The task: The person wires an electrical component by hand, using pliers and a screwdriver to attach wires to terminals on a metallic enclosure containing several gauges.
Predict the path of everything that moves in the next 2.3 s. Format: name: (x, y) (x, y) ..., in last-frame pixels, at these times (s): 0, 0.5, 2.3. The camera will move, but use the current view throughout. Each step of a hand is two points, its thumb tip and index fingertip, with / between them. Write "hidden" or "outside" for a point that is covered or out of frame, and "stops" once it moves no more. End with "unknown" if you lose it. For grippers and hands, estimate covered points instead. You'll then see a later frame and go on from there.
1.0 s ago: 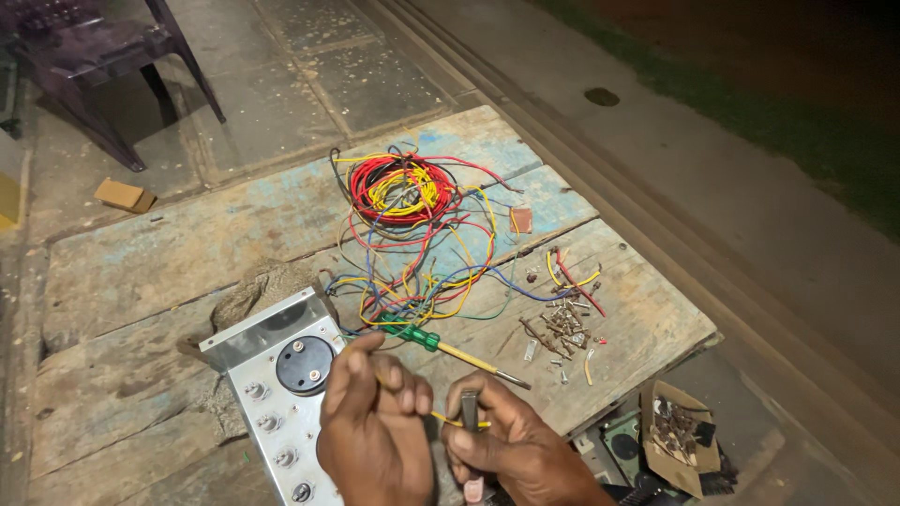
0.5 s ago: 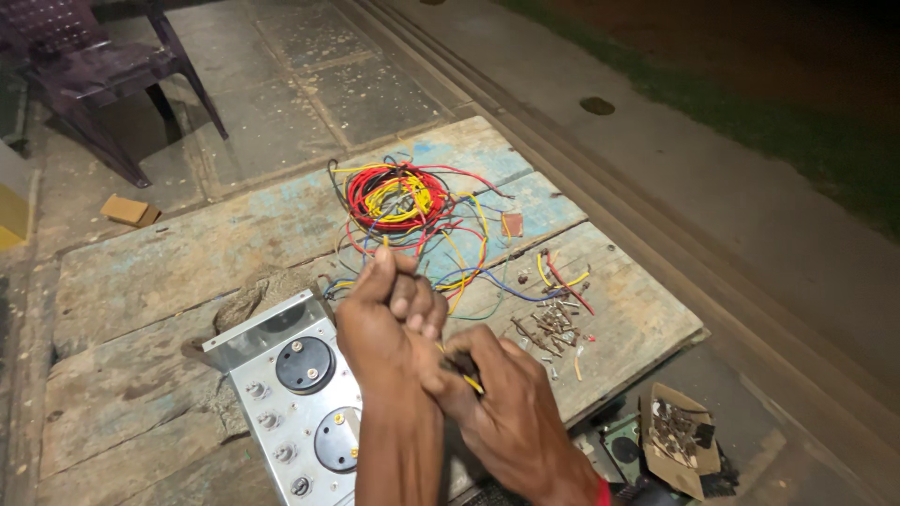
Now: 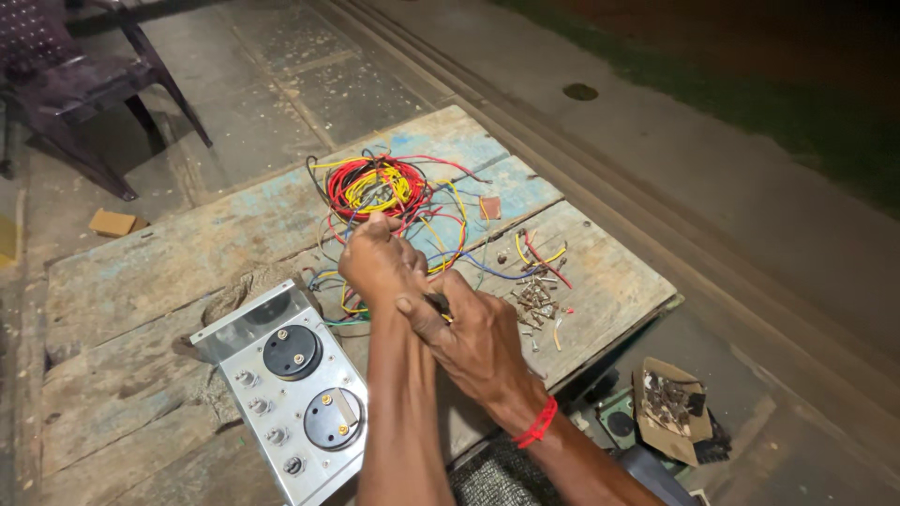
short yellow wire: (444, 316) (507, 283) hidden
wire stripper pliers with pink handles: (439, 305) (516, 383) (533, 283)
left hand: (376, 215)/(391, 226) (371, 239)/(399, 233) unknown
right hand: (400, 304)/(431, 296) (551, 278)/(533, 315) (500, 243)/(533, 262)

